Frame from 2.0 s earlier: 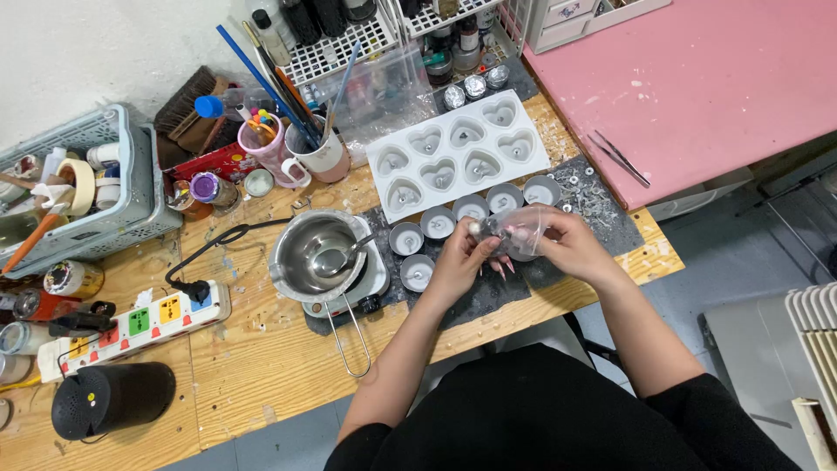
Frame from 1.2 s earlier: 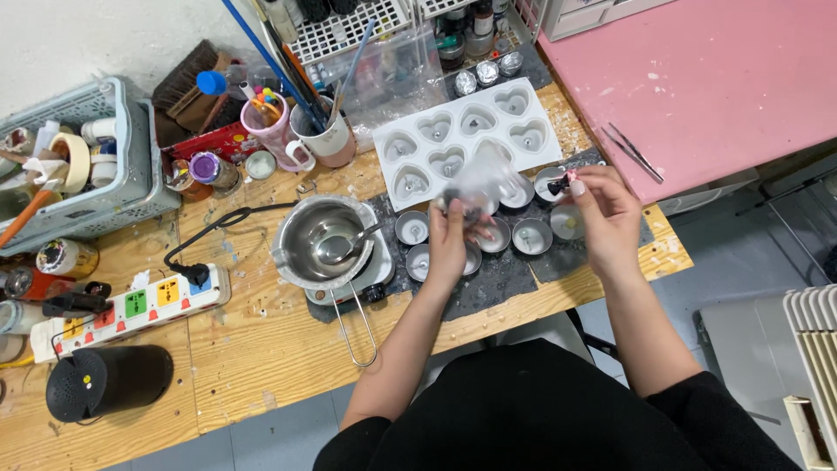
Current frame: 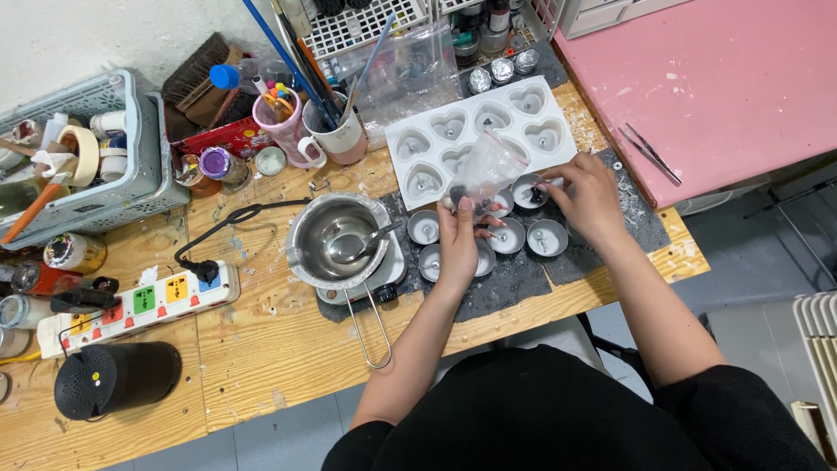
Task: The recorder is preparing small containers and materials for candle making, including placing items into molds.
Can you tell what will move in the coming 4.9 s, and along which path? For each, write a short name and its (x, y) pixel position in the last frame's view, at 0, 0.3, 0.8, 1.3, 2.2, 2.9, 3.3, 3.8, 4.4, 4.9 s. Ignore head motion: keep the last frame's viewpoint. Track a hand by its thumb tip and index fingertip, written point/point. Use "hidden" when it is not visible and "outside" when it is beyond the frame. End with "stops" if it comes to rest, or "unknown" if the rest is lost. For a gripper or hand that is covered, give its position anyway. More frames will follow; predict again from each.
small clear plastic zip bag: (488, 167) (489, 168) (492, 170) (492, 169) (496, 171) (527, 209) (523, 210) (529, 206) (521, 190) (534, 196)
left hand: (464, 199)/(469, 195) (465, 199)/(469, 196) (467, 200)/(470, 196) (467, 200)/(472, 195) (469, 199)/(474, 194) (495, 217)/(495, 215) (499, 220)/(500, 209) (507, 223)/(502, 204) (491, 208)/(491, 199) (504, 214)/(503, 207)
right hand: (542, 190)/(546, 181) (547, 196)/(564, 207) (552, 192)/(565, 201) (556, 197)/(555, 191) (552, 200)/(551, 192) (546, 220)/(532, 200) (530, 218)/(521, 206) (538, 210)/(527, 199) (594, 181)/(601, 172) (583, 182)/(591, 177)

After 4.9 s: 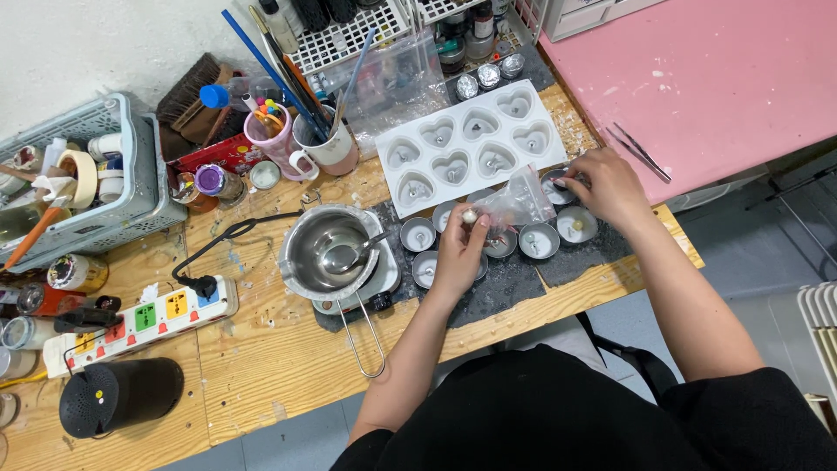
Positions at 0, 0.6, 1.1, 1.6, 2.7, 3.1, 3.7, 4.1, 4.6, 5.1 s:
small clear plastic zip bag: (515, 200) (517, 201) (514, 205) (516, 223) (514, 224) (493, 240) (456, 312) stops
small pink charm: hidden hidden hidden hidden hidden hidden (508, 228) (489, 209) stops
left hand: (487, 219)/(486, 212) (486, 220)/(485, 210) (473, 215)/(483, 212) (479, 218)/(486, 223) (492, 231)/(480, 224) (468, 250)/(459, 244) (439, 311)/(438, 294) stops
right hand: (565, 184)/(573, 179) (562, 185)/(574, 184) (573, 181)/(576, 169) (539, 232)/(524, 220) (519, 240)/(507, 219) (511, 252)/(501, 236) (520, 232)/(515, 221) (494, 214)/(489, 204) (502, 215)/(500, 207) (499, 209)/(495, 204)

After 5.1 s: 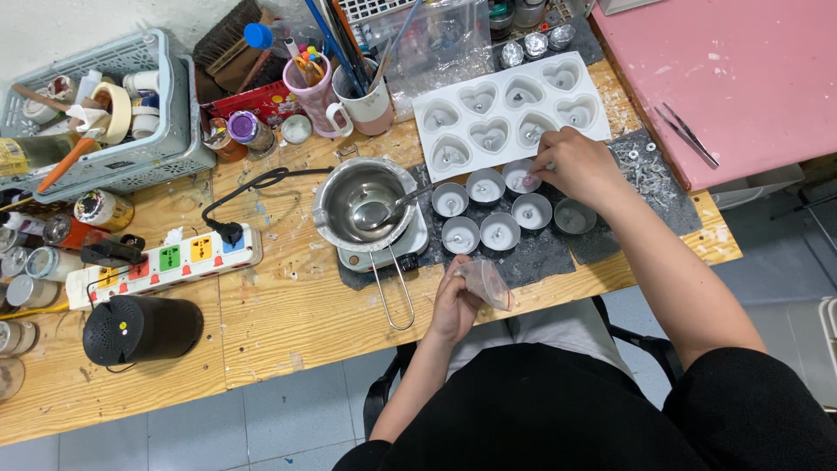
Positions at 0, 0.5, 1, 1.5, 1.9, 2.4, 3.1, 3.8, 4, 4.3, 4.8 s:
small clear plastic zip bag: (487, 283) (487, 282) (497, 280) (541, 187) (556, 196) (556, 207) (545, 204) (524, 165) (529, 174) (525, 171) (524, 179)
left hand: (467, 282)/(471, 266) (468, 282)/(471, 265) (476, 282)/(477, 267) (502, 193)/(510, 183) (527, 215)/(528, 181) (529, 214)/(526, 200) (520, 208)/(515, 192) (490, 188)/(493, 182) (498, 193)/(499, 186) (496, 191)/(494, 180) (503, 201)/(491, 190)
right hand: (539, 180)/(536, 174) (540, 183)/(537, 179) (545, 178)/(539, 166) (594, 200)/(586, 183) (587, 206)/(578, 190) (564, 221)/(552, 201) (553, 218)/(550, 198) (527, 244)/(525, 224) (533, 243)/(536, 225) (533, 261)/(521, 238) (532, 262)/(519, 237)

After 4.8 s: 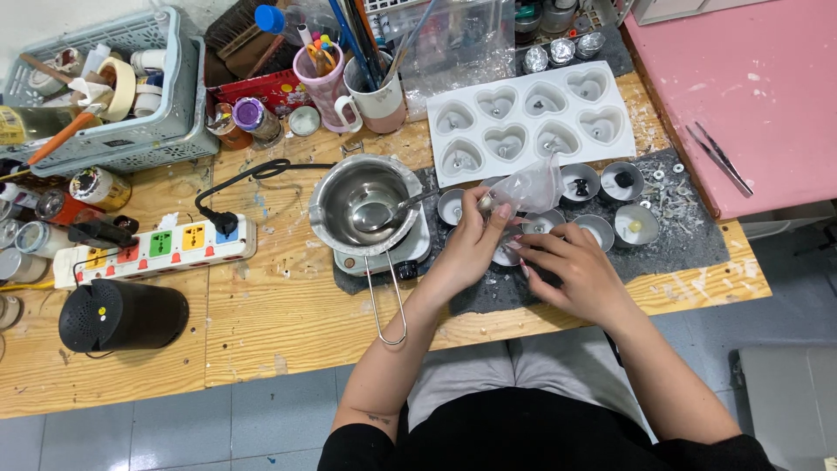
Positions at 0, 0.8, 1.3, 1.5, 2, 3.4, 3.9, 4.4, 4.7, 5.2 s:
small clear plastic zip bag: (528, 187) (528, 192) (534, 198) (535, 200) (537, 205) (547, 195) (565, 212) stops
left hand: (503, 208)/(493, 196) (506, 212)/(494, 197) (515, 216)/(499, 200) (517, 217)/(500, 201) (521, 219)/(500, 203) (510, 211)/(508, 194) (526, 224)/(526, 206) (514, 209)/(526, 215) (528, 224)/(529, 205) (524, 219)/(528, 205)
right hand: (529, 275)/(517, 248) (521, 278)/(512, 257) (523, 279)/(516, 264) (524, 277)/(519, 262) (521, 277)/(517, 264) (603, 227)/(621, 209) (609, 229)/(611, 209) (581, 240)/(568, 220) (583, 228)/(575, 209) (578, 235)/(568, 215)

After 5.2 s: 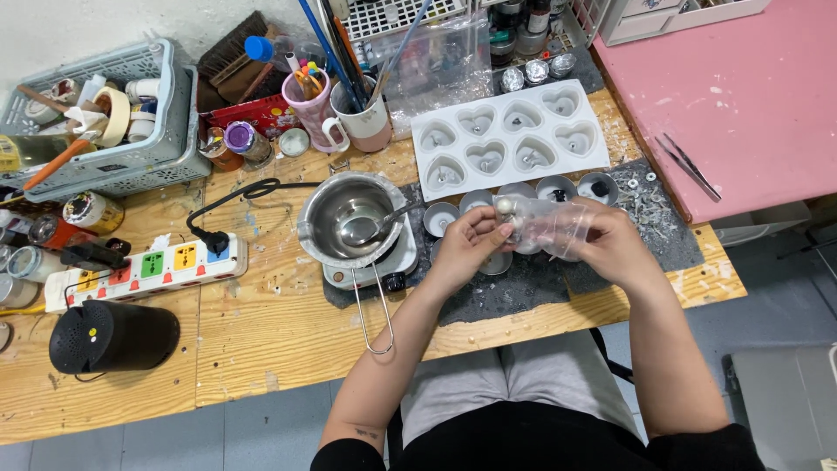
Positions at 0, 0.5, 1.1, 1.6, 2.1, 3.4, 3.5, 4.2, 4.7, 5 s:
left hand: (503, 229)/(508, 217) (501, 226)/(508, 213) (497, 224)/(500, 208) (494, 219)/(503, 206) (501, 225)/(498, 210) (501, 230)/(490, 206) (499, 226)/(496, 206) (498, 226)/(499, 219) (506, 232)/(501, 236) (510, 234)/(505, 228)
right hand: (554, 243)/(543, 223) (541, 243)/(534, 223) (545, 246)/(539, 223) (550, 254)/(546, 215) (528, 252)/(523, 229) (520, 246)/(522, 227) (523, 245)/(523, 223) (529, 247)/(533, 230) (532, 244)/(529, 228) (535, 243)/(530, 228)

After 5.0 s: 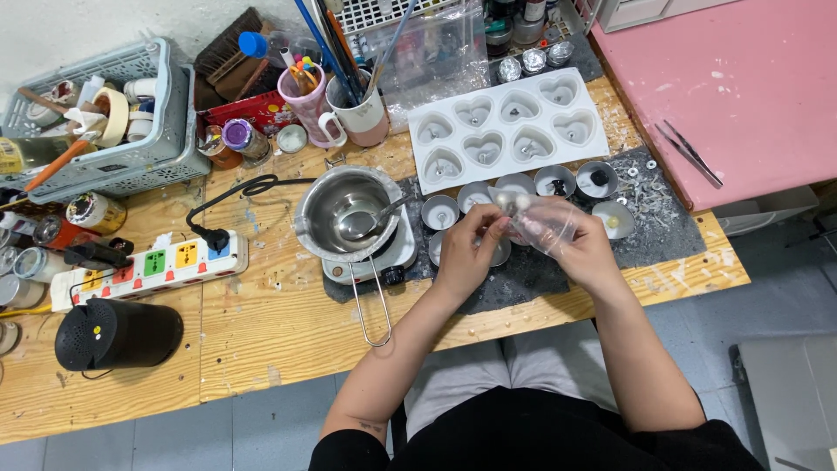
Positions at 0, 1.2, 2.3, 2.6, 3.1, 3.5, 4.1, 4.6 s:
small clear plastic zip bag: (539, 221) (542, 202) (688, 171) (680, 174) (661, 178) stops
small dark charm: hidden (586, 185) (720, 170) (727, 166) (537, 205) (534, 200) (518, 220) (521, 221)
left hand: (506, 223)/(502, 217) (513, 220)/(478, 185) (521, 307)/(521, 290) (483, 299)/(485, 285) (502, 269)/(492, 242) (519, 251)/(503, 215) (511, 247)/(505, 223) (526, 252)/(514, 227)
right hand: (532, 231)/(527, 216) (585, 193)/(578, 184) (735, 175)/(731, 169) (720, 179)/(731, 162) (547, 213)/(543, 198) (546, 207)/(544, 194) (532, 221)/(530, 213) (540, 221)/(548, 229)

